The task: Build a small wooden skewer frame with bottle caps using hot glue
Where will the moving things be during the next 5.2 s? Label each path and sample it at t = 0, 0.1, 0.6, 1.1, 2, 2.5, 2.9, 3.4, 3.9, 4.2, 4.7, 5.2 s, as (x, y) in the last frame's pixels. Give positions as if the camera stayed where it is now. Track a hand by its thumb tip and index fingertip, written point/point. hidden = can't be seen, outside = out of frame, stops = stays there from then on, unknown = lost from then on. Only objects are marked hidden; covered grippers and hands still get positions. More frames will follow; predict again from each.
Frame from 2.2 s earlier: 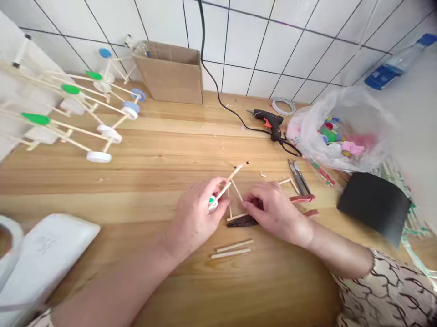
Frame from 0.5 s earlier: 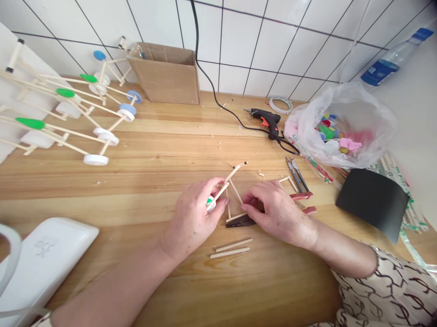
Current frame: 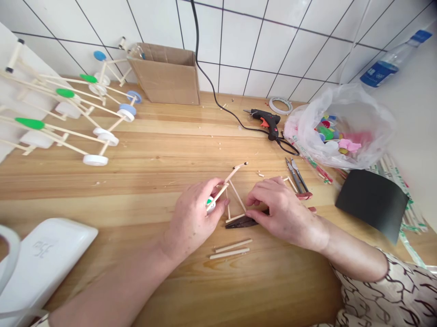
right hand: (249, 211)/(252, 210) (247, 212)/(251, 213) (262, 224)/(261, 216) (263, 218)/(263, 219) (262, 219)/(261, 217) (262, 220)/(247, 213) (261, 219)/(243, 220) (260, 219)/(242, 222) (259, 218)/(243, 223) (259, 219)/(244, 223) (263, 219)/(244, 224) (267, 219)/(243, 222)

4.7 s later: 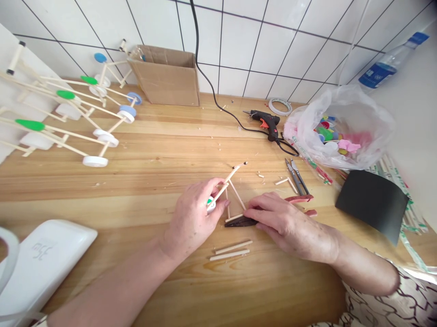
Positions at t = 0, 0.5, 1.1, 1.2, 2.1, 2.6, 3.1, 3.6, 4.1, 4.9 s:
right hand: (263, 220)/(244, 225) (267, 220)/(243, 223) (267, 220)/(243, 222) (267, 220)/(243, 222) (261, 220)/(258, 220) (261, 220)/(257, 219) (261, 221)/(256, 219) (262, 222)/(258, 216) (284, 187)/(285, 185) (265, 125)/(274, 124)

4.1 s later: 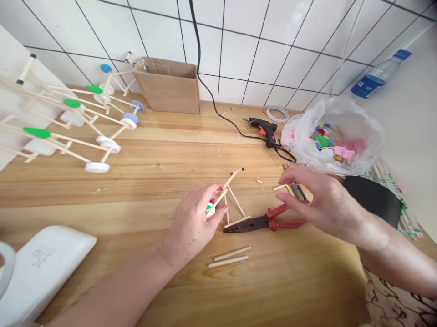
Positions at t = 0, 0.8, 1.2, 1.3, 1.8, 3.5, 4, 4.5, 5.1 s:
black hot glue gun: (265, 127) (264, 126) (301, 95) (312, 86) (325, 187) (289, 214) stops
right hand: (281, 193)/(282, 191) (262, 132)/(271, 131) unknown

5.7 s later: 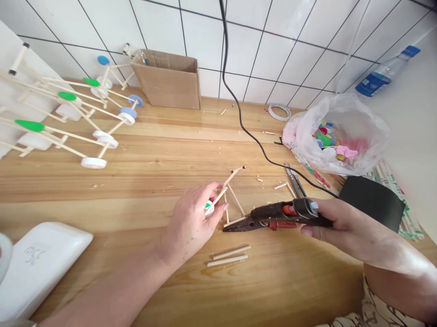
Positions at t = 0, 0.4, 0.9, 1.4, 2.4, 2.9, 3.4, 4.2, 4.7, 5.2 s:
black hot glue gun: (287, 213) (289, 213) (291, 211) (273, 219) (270, 219) (270, 219) (269, 221) (272, 219) (272, 220) (289, 213)
right hand: (299, 228)/(285, 217) (301, 231)/(284, 213) (301, 229)/(287, 214) (286, 236)/(281, 232) (283, 234)/(282, 233) (284, 236)/(279, 229) (282, 236)/(274, 228) (287, 235)/(276, 227) (286, 236)/(273, 223) (298, 232)/(284, 220)

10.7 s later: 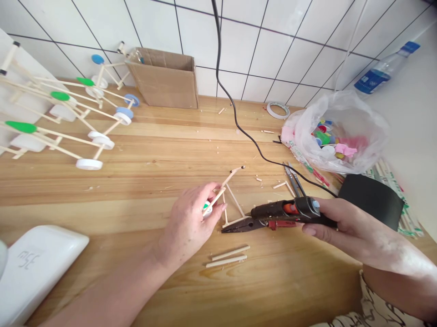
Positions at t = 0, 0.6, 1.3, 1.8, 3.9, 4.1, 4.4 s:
black hot glue gun: (289, 212) (286, 213) (291, 211) (288, 213) (302, 208) (309, 200) (320, 169)
right hand: (305, 231)/(288, 216) (300, 230)/(288, 221) (303, 228)/(286, 214) (303, 230)/(288, 218) (314, 229)/(298, 219) (318, 218)/(313, 219) (331, 190)/(317, 199)

